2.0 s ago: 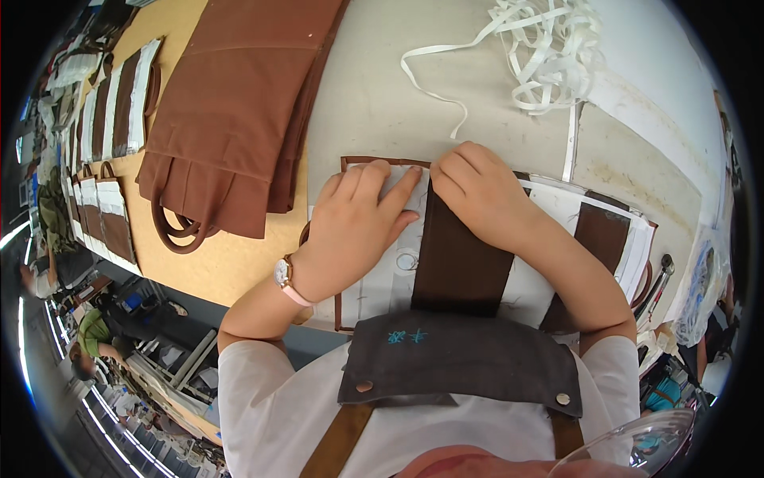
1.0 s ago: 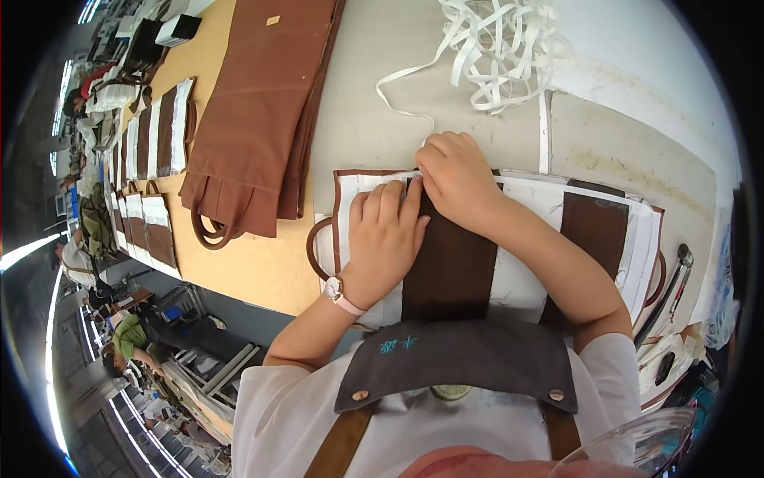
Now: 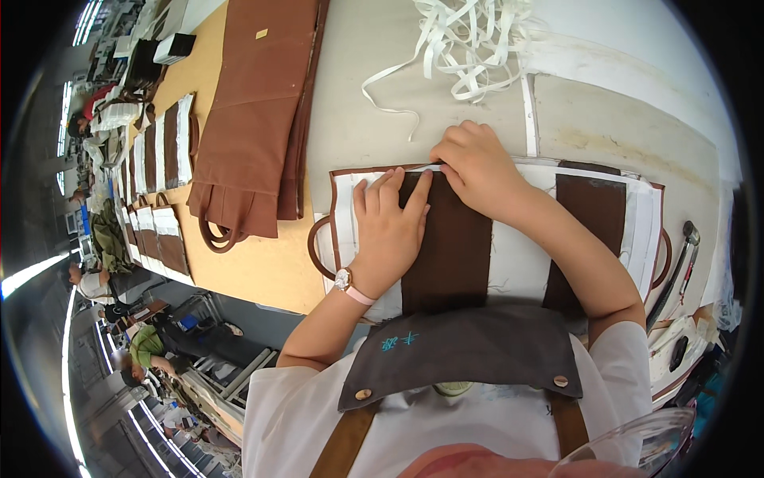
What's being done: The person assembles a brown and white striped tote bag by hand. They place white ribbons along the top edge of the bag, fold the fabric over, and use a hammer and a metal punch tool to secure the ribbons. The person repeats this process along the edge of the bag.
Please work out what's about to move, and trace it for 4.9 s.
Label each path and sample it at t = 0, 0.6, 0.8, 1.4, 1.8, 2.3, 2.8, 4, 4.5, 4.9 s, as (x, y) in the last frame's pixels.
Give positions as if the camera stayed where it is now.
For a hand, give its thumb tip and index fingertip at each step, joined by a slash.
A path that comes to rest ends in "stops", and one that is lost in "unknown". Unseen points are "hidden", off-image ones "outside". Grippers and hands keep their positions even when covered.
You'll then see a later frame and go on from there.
left hand: (419, 206)/(428, 173) (421, 205)/(423, 171) (417, 204)/(413, 169) (443, 208)/(454, 171) (449, 207)/(449, 171) (454, 204)/(450, 165) (462, 206)/(469, 168) (485, 191)/(492, 164) (496, 196)/(504, 164) (483, 194)/(490, 167)
right hand: (449, 168)/(441, 161) (460, 183)/(455, 180) (456, 191)/(453, 185) (480, 168)/(471, 164) (484, 192)/(478, 184) (476, 187)/(468, 176) (491, 198)/(482, 186) (522, 168)/(524, 165) (531, 179)/(528, 177) (534, 179)/(515, 166)

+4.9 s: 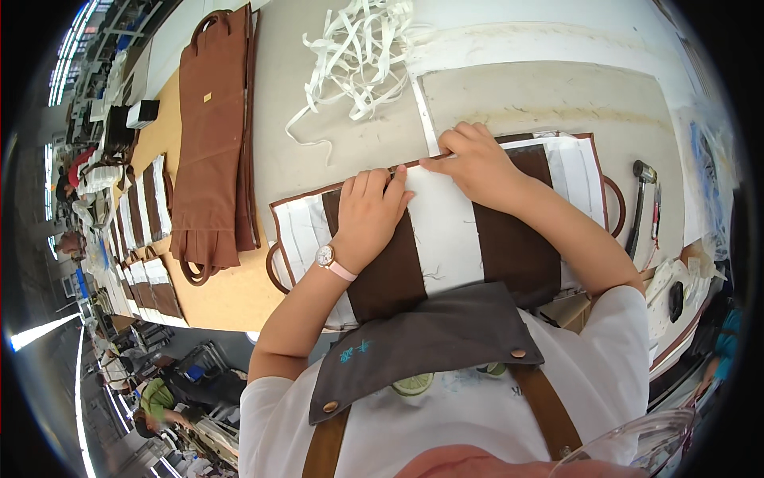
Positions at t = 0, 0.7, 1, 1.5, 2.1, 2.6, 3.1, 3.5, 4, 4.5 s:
left hand: (407, 195)/(405, 169) (436, 182)/(446, 161) (431, 187)/(449, 162) (426, 184)/(434, 162) (469, 189)/(477, 159) (469, 190)/(476, 158) (469, 187)/(478, 155) stops
right hand: (452, 170)/(430, 163) (464, 159)/(462, 156) (469, 173)/(466, 165) (478, 167)/(468, 157) (493, 157)/(490, 149) (501, 151)/(500, 148) (515, 153)/(514, 147) (520, 158)/(516, 147) (519, 147)/(523, 147) (486, 148)/(477, 144)

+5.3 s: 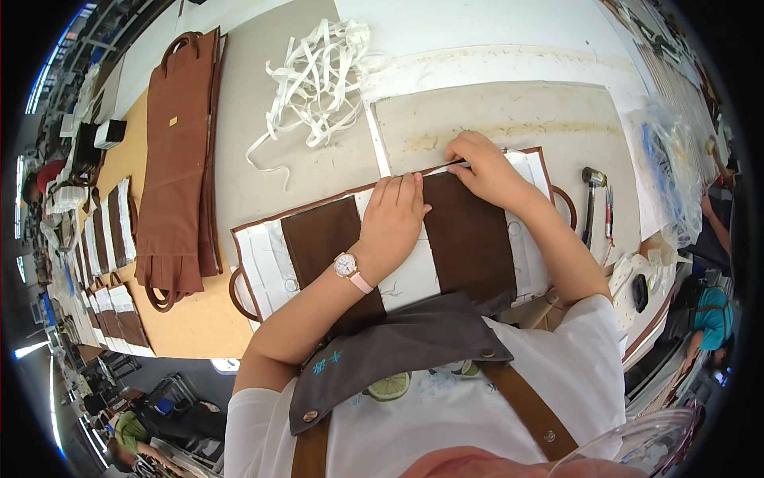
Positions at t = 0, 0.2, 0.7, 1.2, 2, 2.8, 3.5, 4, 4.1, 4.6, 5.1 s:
left hand: (424, 209)/(422, 175) (419, 207)/(431, 177) (425, 201)/(424, 172) (442, 203)/(451, 176) (445, 199)/(449, 170) (454, 205)/(462, 172) (454, 206)/(463, 173) (451, 207)/(459, 174) stops
right hand: (453, 168)/(451, 163) (455, 166)/(451, 161) (459, 190)/(445, 174) (469, 165)/(469, 159) (484, 180)/(472, 166) (487, 172)/(484, 164) (476, 172)/(474, 163) (480, 165)/(482, 162) (479, 164)/(482, 161) (476, 160)/(471, 151) (480, 175)/(473, 170)

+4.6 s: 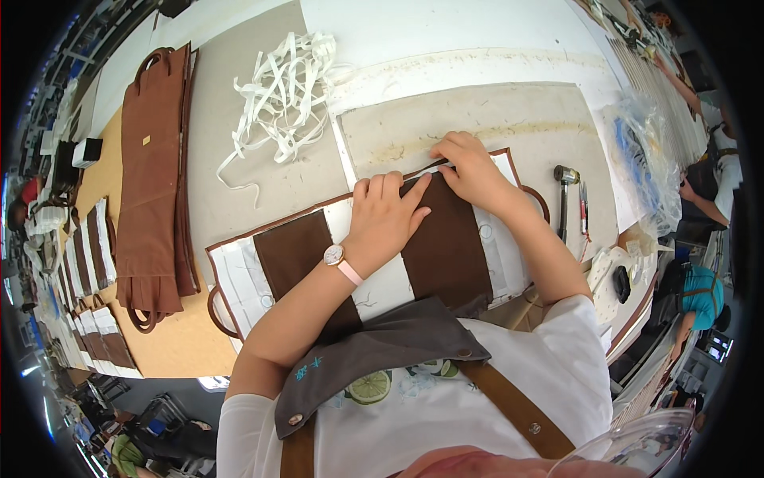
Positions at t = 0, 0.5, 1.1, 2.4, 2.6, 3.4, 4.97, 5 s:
left hand: (423, 211)/(429, 178) (421, 208)/(428, 177) (428, 209)/(431, 178) (435, 209)/(435, 174) (441, 207)/(448, 174) (438, 203)/(443, 173) (447, 197)/(453, 172) (446, 196)/(452, 172)
right hand: (445, 166)/(439, 158) (449, 181)/(442, 176) (456, 176)/(447, 166) (471, 184)/(449, 169) (471, 173)/(455, 163) (474, 182)/(464, 174) (487, 179)/(478, 170) (487, 179)/(478, 171)

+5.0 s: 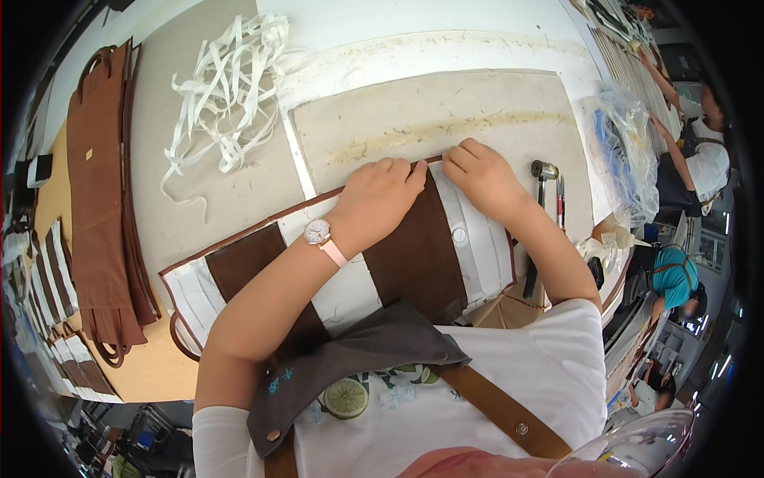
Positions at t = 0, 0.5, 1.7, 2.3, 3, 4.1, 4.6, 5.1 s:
brown and white striped tote bag panel: (332, 263) (331, 262) (332, 260) (336, 265) (343, 263) (348, 274) stops
black-handled hammer: (541, 201) (541, 201) (541, 201) (555, 196) (523, 200) (418, 229) (300, 238) (460, 255)
left hand: (415, 195)/(422, 169) (424, 190)/(434, 163) (417, 190)/(427, 162) (361, 222)/(363, 183) (357, 233)/(361, 196) (255, 284)/(247, 250) (257, 283)/(247, 251) (233, 266)/(228, 238)
right hand: (460, 175)/(451, 166) (467, 156)/(465, 148) (466, 178)/(460, 155) (543, 184)/(546, 181) (489, 160)/(508, 173) (395, 188)/(429, 194) (299, 201)/(342, 194) (401, 210)/(421, 208)

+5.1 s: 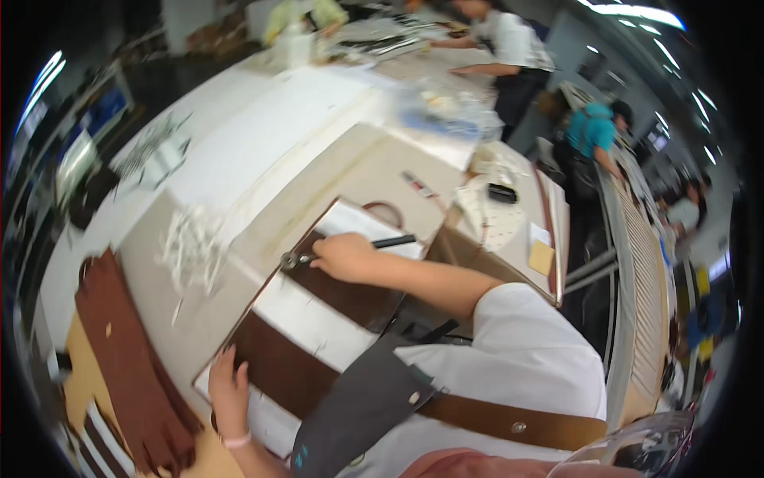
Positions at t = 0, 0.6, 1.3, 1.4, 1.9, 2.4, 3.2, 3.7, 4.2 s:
brown and white striped tote bag panel: (313, 326) (301, 327) hidden (213, 401) (291, 363) (290, 346) (300, 337) stops
black-handled hammer: (346, 250) (413, 204) (420, 202) stops
left hand: (239, 368)/(227, 350) (216, 428)/(188, 416) unknown
right hand: (314, 265)/(327, 258) (394, 203)/(389, 194) (295, 275)/(277, 249) (317, 271)/(299, 249) (366, 204)/(351, 205) (384, 188)/(376, 189) (377, 196)/(376, 194) (293, 282)/(280, 251) (371, 198)/(365, 198)

